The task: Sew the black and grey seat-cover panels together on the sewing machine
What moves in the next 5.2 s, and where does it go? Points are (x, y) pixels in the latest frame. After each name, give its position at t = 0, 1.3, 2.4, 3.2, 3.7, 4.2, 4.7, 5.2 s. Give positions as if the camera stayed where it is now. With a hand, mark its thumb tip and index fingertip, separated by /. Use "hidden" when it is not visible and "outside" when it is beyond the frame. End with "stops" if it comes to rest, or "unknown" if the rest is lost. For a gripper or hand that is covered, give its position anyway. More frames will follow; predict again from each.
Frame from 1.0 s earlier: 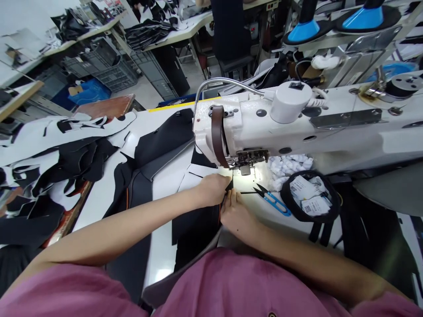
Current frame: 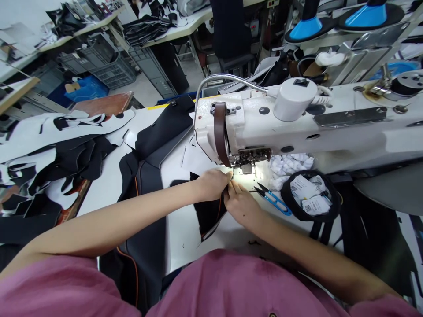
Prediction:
black seat-cover panel with orange piping: (152, 172) (157, 168) (155, 168) (147, 182) (112, 203) (142, 237) (137, 233) (161, 211)
left hand: (221, 188)/(228, 181) (225, 187)/(228, 185) (222, 171)/(225, 174) (122, 209)/(139, 193) (58, 181)/(84, 176) (170, 163)/(188, 171) (198, 185)/(193, 172) (214, 166)/(214, 155)
right hand: (229, 196)/(226, 188) (218, 211)/(224, 190) (223, 192)/(225, 182) (198, 186)/(196, 171) (176, 173)/(176, 168) (203, 217)/(192, 195) (206, 226)/(196, 221) (223, 203)/(213, 198)

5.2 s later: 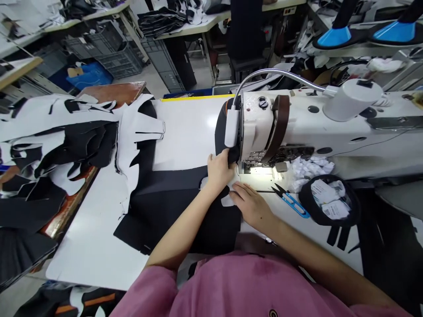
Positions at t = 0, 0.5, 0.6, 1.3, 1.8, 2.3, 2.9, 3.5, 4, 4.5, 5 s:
black seat-cover panel with orange piping: (178, 203) (186, 198) (188, 198) (185, 196) (185, 197) (187, 190) (192, 178) (192, 172) (192, 176) (191, 173) (193, 176)
left hand: (232, 163)/(232, 151) (237, 161)/(243, 153) (238, 160)/(243, 152) (237, 170)/(241, 157) (245, 186)/(252, 178) (245, 182)/(244, 181) (241, 170)/(242, 172) (241, 167)/(245, 169) (245, 170)/(246, 175) (242, 167)/(243, 171) (247, 168)/(247, 173)
right hand: (241, 199)/(230, 194) (253, 194)/(243, 190) (255, 194)/(244, 189) (255, 195)/(242, 190) (260, 203)/(252, 200) (245, 198)/(240, 193) (244, 188)/(238, 181) (237, 195)/(231, 189) (239, 196)/(233, 192) (231, 200)/(227, 192) (230, 202)/(231, 193)

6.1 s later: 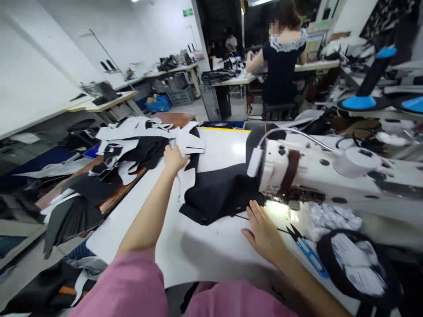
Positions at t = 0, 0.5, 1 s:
black seat-cover panel with orange piping: (215, 189) (204, 187) (170, 171)
left hand: (190, 156)/(178, 147) (164, 144)/(163, 143) (155, 148)/(161, 147)
right hand: (243, 226)/(245, 208) (231, 191)/(235, 173) (151, 222)/(139, 207)

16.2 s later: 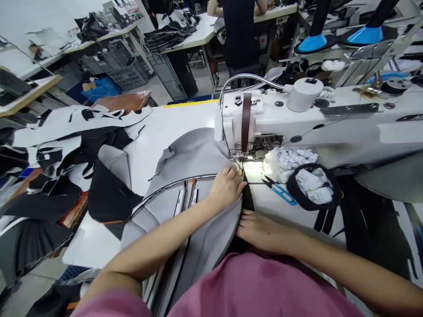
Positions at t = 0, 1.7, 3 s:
black seat-cover panel with orange piping: (185, 154) (188, 139) (191, 130)
grey seat-cover panel with stitched strips: (185, 220) (188, 201) (188, 194)
left hand: (242, 181)/(241, 174) (232, 190)/(241, 178) (221, 202)/(235, 193)

